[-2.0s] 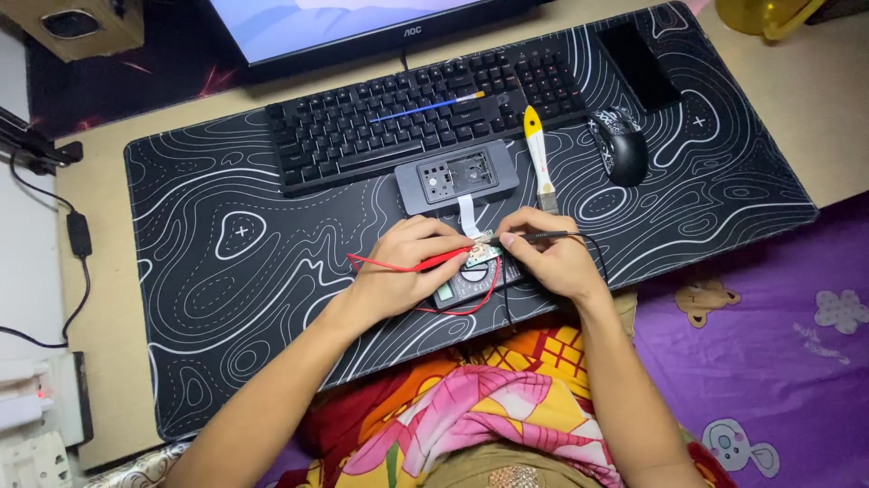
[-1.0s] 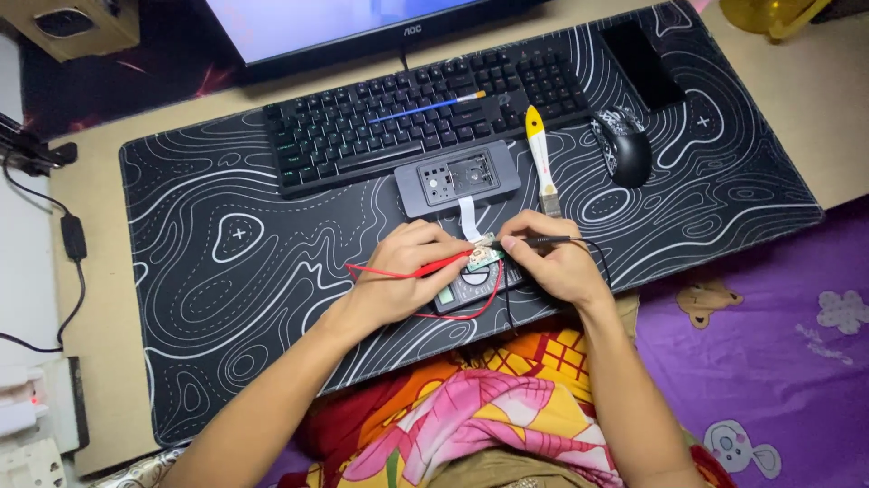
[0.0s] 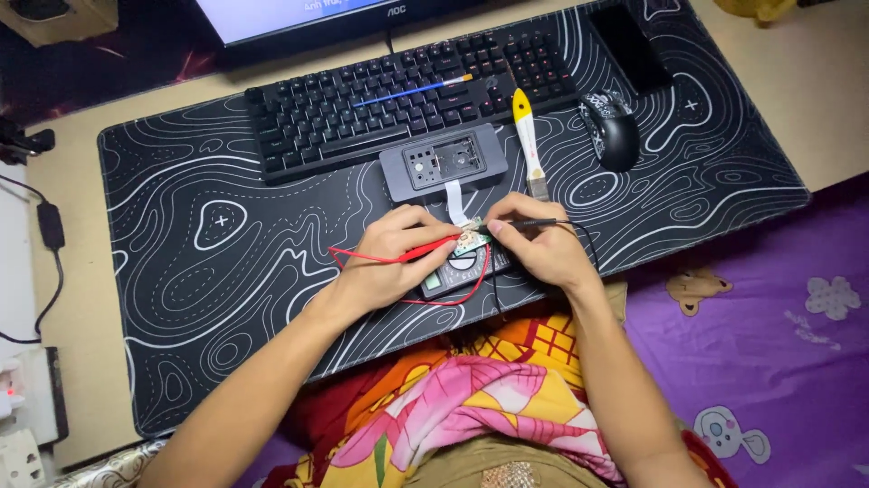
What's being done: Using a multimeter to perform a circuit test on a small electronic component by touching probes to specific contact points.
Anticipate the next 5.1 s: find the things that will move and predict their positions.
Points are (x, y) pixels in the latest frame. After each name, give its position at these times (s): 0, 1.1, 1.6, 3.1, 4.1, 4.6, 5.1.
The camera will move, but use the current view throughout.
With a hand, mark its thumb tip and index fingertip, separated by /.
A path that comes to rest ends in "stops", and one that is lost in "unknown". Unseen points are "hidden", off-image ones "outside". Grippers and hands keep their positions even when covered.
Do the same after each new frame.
left hand: (450, 244)/(460, 236) (455, 252)/(464, 240) (453, 253)/(462, 241) (453, 255)/(460, 244) (454, 256)/(462, 243) (454, 255)/(464, 242) (461, 259)/(465, 239)

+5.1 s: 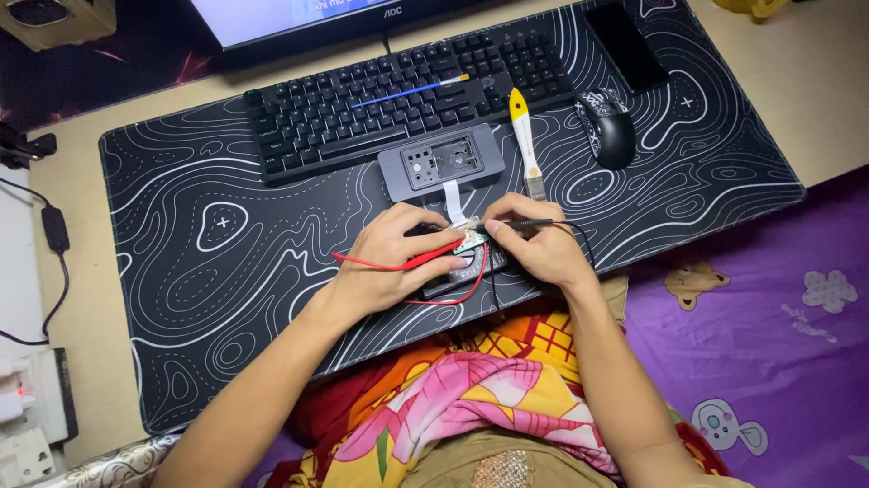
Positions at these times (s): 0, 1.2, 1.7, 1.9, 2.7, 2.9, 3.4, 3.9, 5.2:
black multimeter probe: (527, 224) hidden hidden (494, 306) (532, 226) (533, 225) (541, 228) (486, 300) (540, 225)
right hand: (485, 223)/(478, 221) (578, 412)/(579, 427) (510, 363)/(513, 368) (454, 283)/(448, 277) (497, 227)/(494, 220) (496, 226)/(492, 219) (502, 231)/(499, 227) (448, 311)/(427, 305) (500, 226)/(498, 222)

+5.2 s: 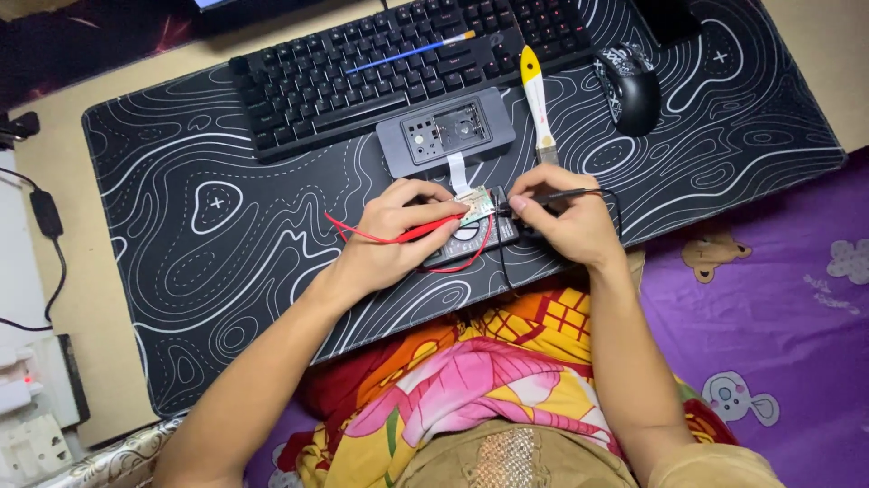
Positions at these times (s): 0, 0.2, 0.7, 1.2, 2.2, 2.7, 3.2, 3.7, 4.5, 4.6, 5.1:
black multimeter probe: (554, 197) (551, 195) (542, 188) stops
right hand: (510, 199)/(508, 195) (508, 197)/(505, 191) (492, 187)/(489, 188) stops

